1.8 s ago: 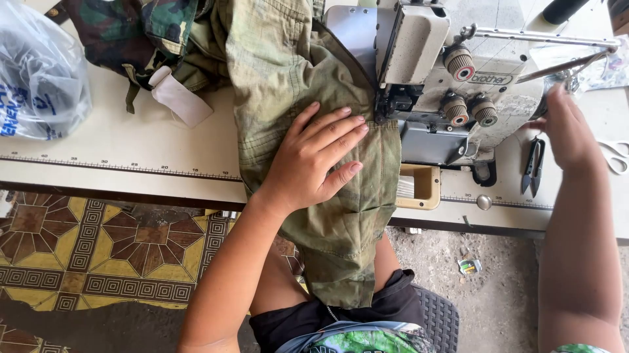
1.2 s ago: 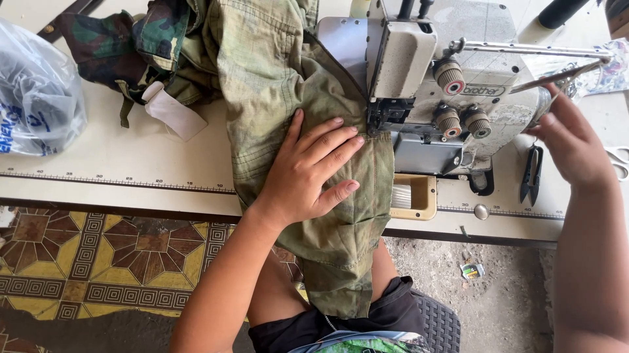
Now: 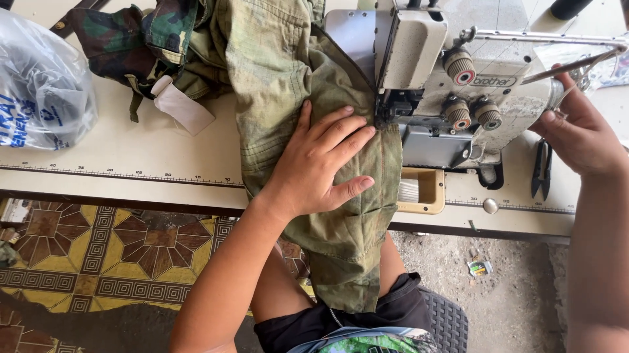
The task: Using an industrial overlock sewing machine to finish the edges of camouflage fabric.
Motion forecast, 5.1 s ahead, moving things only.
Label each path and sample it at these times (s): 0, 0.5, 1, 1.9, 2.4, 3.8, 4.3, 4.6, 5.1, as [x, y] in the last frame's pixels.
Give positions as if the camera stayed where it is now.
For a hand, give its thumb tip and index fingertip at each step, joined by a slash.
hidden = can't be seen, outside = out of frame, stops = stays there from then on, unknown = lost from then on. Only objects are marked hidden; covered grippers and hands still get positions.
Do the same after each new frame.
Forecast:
sewing machine handwheel: [553, 98] [552, 100] [547, 111] [553, 102] [553, 100] [553, 98] [550, 109] [550, 103] [552, 97]
right hand: [545, 117]/[536, 67] [558, 96]/[530, 84] [568, 78]/[530, 129] [576, 67]/[537, 103] [600, 74]/[527, 88] [549, 109]/[541, 70] [565, 92]/[548, 135] [572, 83]/[513, 89] [565, 80]/[532, 85]

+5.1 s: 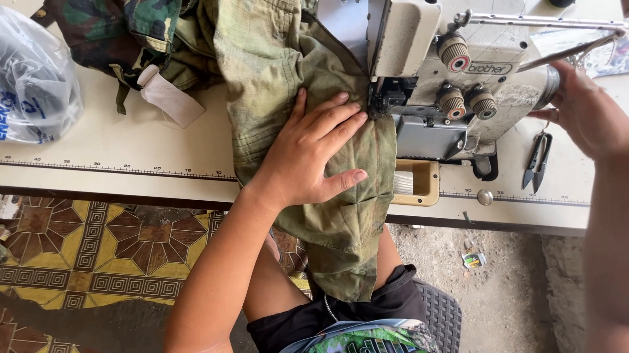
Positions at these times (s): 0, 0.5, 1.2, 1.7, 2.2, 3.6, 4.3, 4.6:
sewing machine handwheel: [549, 86] [548, 88] [543, 97] [544, 93] [550, 90] [543, 92] [548, 88] [546, 93]
right hand: [563, 68]/[529, 74] [551, 95]/[544, 63] [572, 63]/[545, 73] [563, 64]/[538, 95] [583, 60]/[513, 84] [551, 78]/[526, 76] [552, 93]/[543, 94] [573, 51]/[533, 112]

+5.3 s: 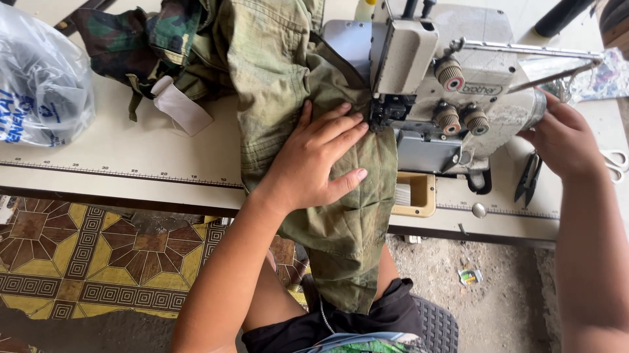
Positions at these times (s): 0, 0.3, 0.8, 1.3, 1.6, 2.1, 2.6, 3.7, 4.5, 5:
right hand: [531, 108]/[519, 92] [529, 123]/[511, 109] [545, 112]/[519, 96] [535, 119]/[525, 97] [545, 89]/[519, 118] [540, 99]/[512, 108] [554, 90]/[522, 123] [552, 89]/[528, 122] [537, 115]/[531, 121] [540, 128]/[523, 114]

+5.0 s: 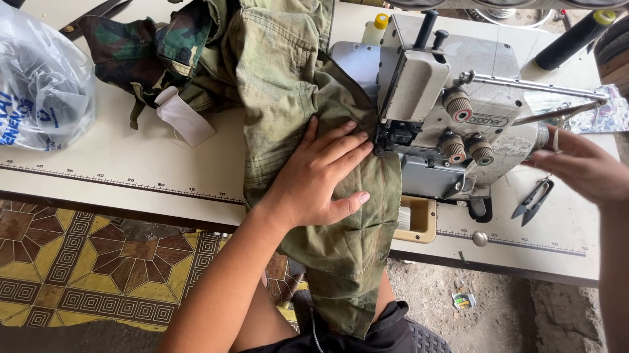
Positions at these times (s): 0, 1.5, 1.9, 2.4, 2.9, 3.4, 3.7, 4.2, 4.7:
green camouflage trousers: [313, 133] [315, 136] [317, 134] [315, 133] [315, 133] [314, 133] [313, 131] [316, 125] [318, 122]
left hand: [367, 195]/[370, 147] [353, 204]/[374, 161] [351, 202]/[370, 166] [354, 202]/[370, 165] [356, 201]/[371, 165] [354, 201]/[370, 165] [354, 201]/[371, 165] [353, 195]/[371, 161] [355, 188]/[371, 158]
right hand: [543, 160]/[526, 144] [540, 159]/[520, 131] [556, 116]/[530, 166] [560, 117]/[524, 163] [559, 124]/[518, 132] [552, 113]/[520, 144] [545, 135]/[532, 150] [553, 133]/[517, 159] [555, 132]/[524, 165]

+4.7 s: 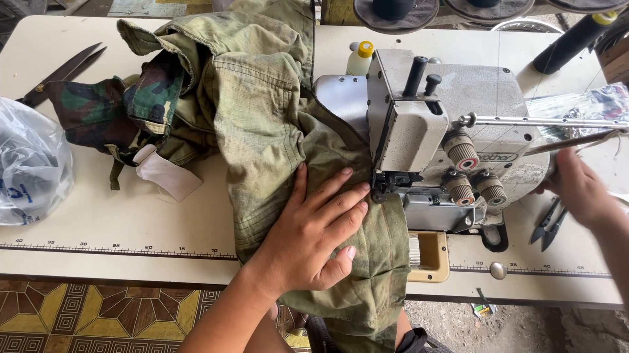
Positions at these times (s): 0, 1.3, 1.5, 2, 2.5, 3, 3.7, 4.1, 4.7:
green camouflage trousers: [304, 176] [303, 182] [304, 181] [306, 183] [304, 182] [307, 180] [307, 181] [308, 173] [310, 159]
left hand: [352, 250]/[367, 209] [349, 251]/[367, 210] [350, 251]/[367, 209] [353, 249]/[368, 209] [352, 241]/[360, 205] [344, 258]/[362, 207] [344, 231]/[360, 203] [342, 211]/[358, 187] [340, 187]/[358, 168]
right hand: [563, 143]/[533, 178] [557, 164]/[536, 137] [556, 148]/[533, 170] [554, 140]/[535, 175] [604, 335]/[595, 299] [389, 328]/[374, 327] outside outside [388, 346]/[381, 351]

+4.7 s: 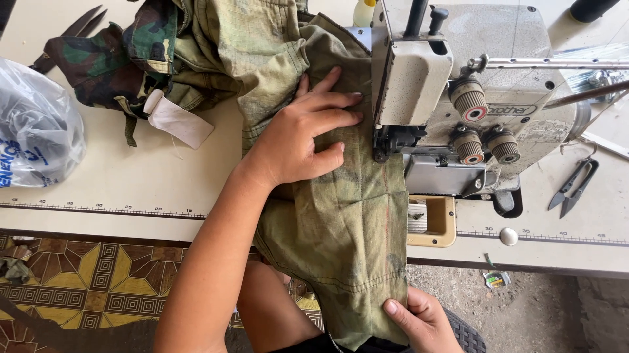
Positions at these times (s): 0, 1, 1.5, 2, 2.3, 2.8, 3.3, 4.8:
green camouflage trousers: [310, 118] [312, 123] [312, 124] [312, 133] [313, 127] [314, 127] [313, 118] [301, 127]
left hand: [338, 143]/[357, 124] [351, 191]/[368, 183] [363, 208]/[374, 190] [343, 202]/[369, 183] [346, 200]/[369, 179] [346, 188]/[368, 176] [348, 174]/[369, 170] [345, 181]/[367, 161]
right hand: [387, 305]/[380, 309] [382, 327]/[369, 323] [367, 326]/[358, 324] [376, 327]/[367, 325] [379, 320]/[367, 318] [381, 314]/[372, 318] [384, 307]/[374, 309] [568, 89]/[543, 107]

